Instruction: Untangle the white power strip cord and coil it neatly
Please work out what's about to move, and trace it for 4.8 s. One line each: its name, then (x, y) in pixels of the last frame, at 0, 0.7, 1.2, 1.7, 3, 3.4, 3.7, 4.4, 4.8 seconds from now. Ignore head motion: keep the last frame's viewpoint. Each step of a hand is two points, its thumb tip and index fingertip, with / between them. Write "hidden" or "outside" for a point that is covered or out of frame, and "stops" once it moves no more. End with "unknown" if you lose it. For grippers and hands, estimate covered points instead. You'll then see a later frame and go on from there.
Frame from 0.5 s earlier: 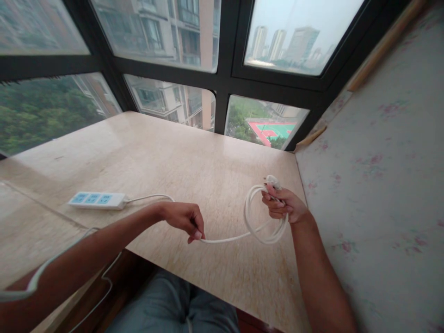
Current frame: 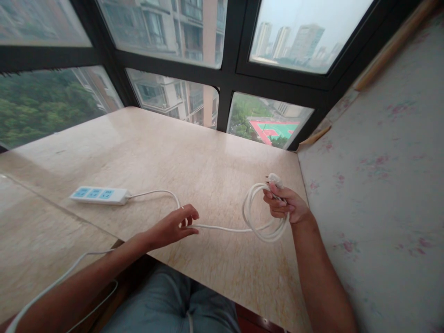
white power strip with cord: (99, 195) (81, 199) (78, 199) (83, 197) (68, 207) (71, 207) (68, 207) (71, 205) (73, 205)
left hand: (197, 229)/(196, 223) (187, 221)/(192, 214) (185, 217)/(196, 226) (178, 231)/(178, 243) (195, 255)/(200, 251) (193, 233)/(210, 238) (201, 250)/(208, 264) (201, 238)/(211, 252) (200, 242)/(211, 249)
right hand: (268, 186)/(272, 198) (309, 185)/(312, 198) (308, 208)/(310, 220) (255, 225)/(259, 238) (195, 277)/(211, 268) (198, 276)/(209, 266) (195, 287)/(210, 275) (193, 265)/(215, 255) (194, 262)/(210, 248)

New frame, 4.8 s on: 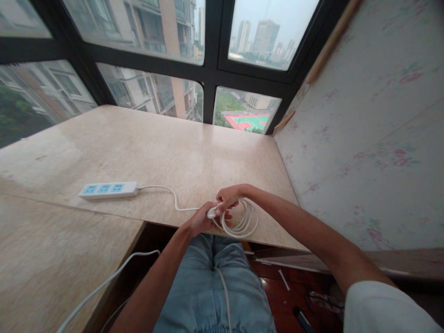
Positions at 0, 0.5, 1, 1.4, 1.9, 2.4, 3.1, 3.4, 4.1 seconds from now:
left hand: (217, 204)/(226, 208) (215, 201)/(213, 211) (208, 200)/(208, 208) (212, 202)/(215, 210) (219, 204)/(225, 203) unknown
right hand: (216, 219)/(224, 210) (215, 211)/(219, 204) (240, 203)/(233, 199) (245, 196)/(235, 197) (245, 199)/(241, 200) (231, 209)/(234, 204) (239, 201)/(234, 208) (248, 196)/(242, 204) (257, 195)/(253, 207)

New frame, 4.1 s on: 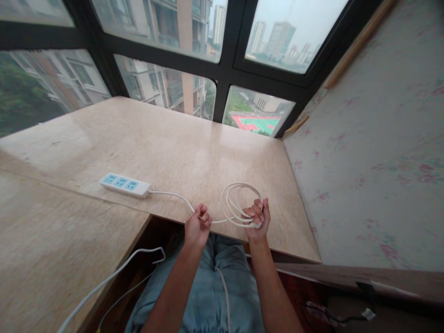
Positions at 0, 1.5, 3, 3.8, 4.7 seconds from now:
white power strip with cord: (125, 185) (147, 183) (144, 184) (161, 184) (221, 170)
left hand: (202, 207)/(202, 204) (215, 201)/(220, 197) (205, 196)/(219, 199) (193, 194)/(191, 194) (232, 195)/(229, 196)
right hand: (265, 198)/(261, 210) (243, 188)/(232, 192) (235, 195)/(233, 198) (240, 200)/(242, 202) (232, 209)/(234, 206)

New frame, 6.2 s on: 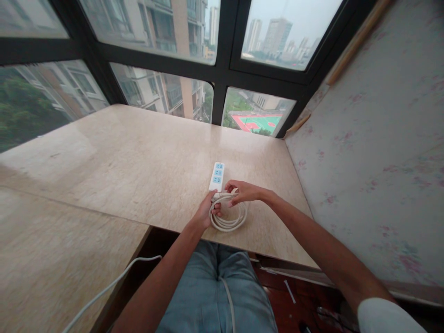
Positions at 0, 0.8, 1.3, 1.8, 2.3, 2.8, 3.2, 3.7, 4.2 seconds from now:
white power strip with cord: (217, 176) (217, 179) (217, 180) (218, 180) (218, 180) (218, 181) (218, 181) (219, 183) (240, 178)
left hand: (217, 190)/(221, 198) (216, 199)/(219, 201) (218, 203)/(226, 204) (226, 199)/(225, 206) (224, 198)/(225, 204) unknown
right hand: (230, 207)/(225, 193) (243, 199)/(239, 200) (241, 199)/(236, 191) (243, 198)/(245, 191) (248, 202)/(245, 202) (244, 200)/(244, 205) (245, 200)/(247, 202) (252, 205)/(253, 208) (280, 207)/(279, 212)

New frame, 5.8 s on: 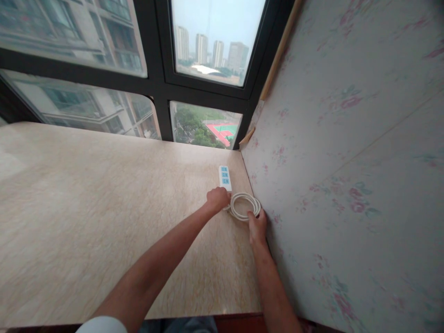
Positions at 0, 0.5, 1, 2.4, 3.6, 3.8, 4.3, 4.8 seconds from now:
white power strip with cord: (225, 178) (226, 178) (230, 177) (227, 182) (227, 182) (227, 182) (229, 179) (231, 195)
left hand: (231, 194)/(226, 194) (228, 194)/(226, 186) (230, 193)/(229, 183) (145, 256)/(155, 250) (144, 256)/(152, 249) (144, 255)/(152, 248) (146, 252)/(152, 245) (148, 252)/(153, 245)

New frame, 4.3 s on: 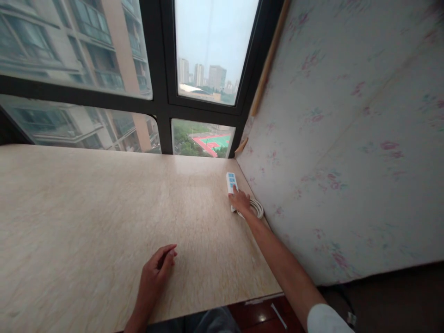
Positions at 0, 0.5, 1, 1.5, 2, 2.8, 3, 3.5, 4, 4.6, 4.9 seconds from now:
white power strip with cord: (232, 183) (237, 196) (238, 198) (238, 198) (238, 198) (238, 198) (238, 198) (238, 198) (211, 210) (184, 214) (186, 213)
left hand: (173, 253)/(175, 247) (174, 253)/(175, 248) (175, 251)/(176, 246) (173, 248)/(176, 244) (171, 250)/(175, 245) (174, 248)/(175, 241) (174, 248)/(174, 242) (175, 250)/(176, 243) (165, 252)/(169, 246) (160, 264)/(152, 254) (160, 269)/(151, 252)
right hand: (231, 194)/(234, 186) (235, 210)/(238, 200) (211, 237)/(206, 229) (212, 237)/(205, 235) (212, 235)/(207, 234) (217, 238)/(211, 236) (239, 236)/(235, 229) (240, 239)/(239, 237) (184, 256)/(184, 254) (171, 267)/(165, 250) (187, 250)/(185, 235)

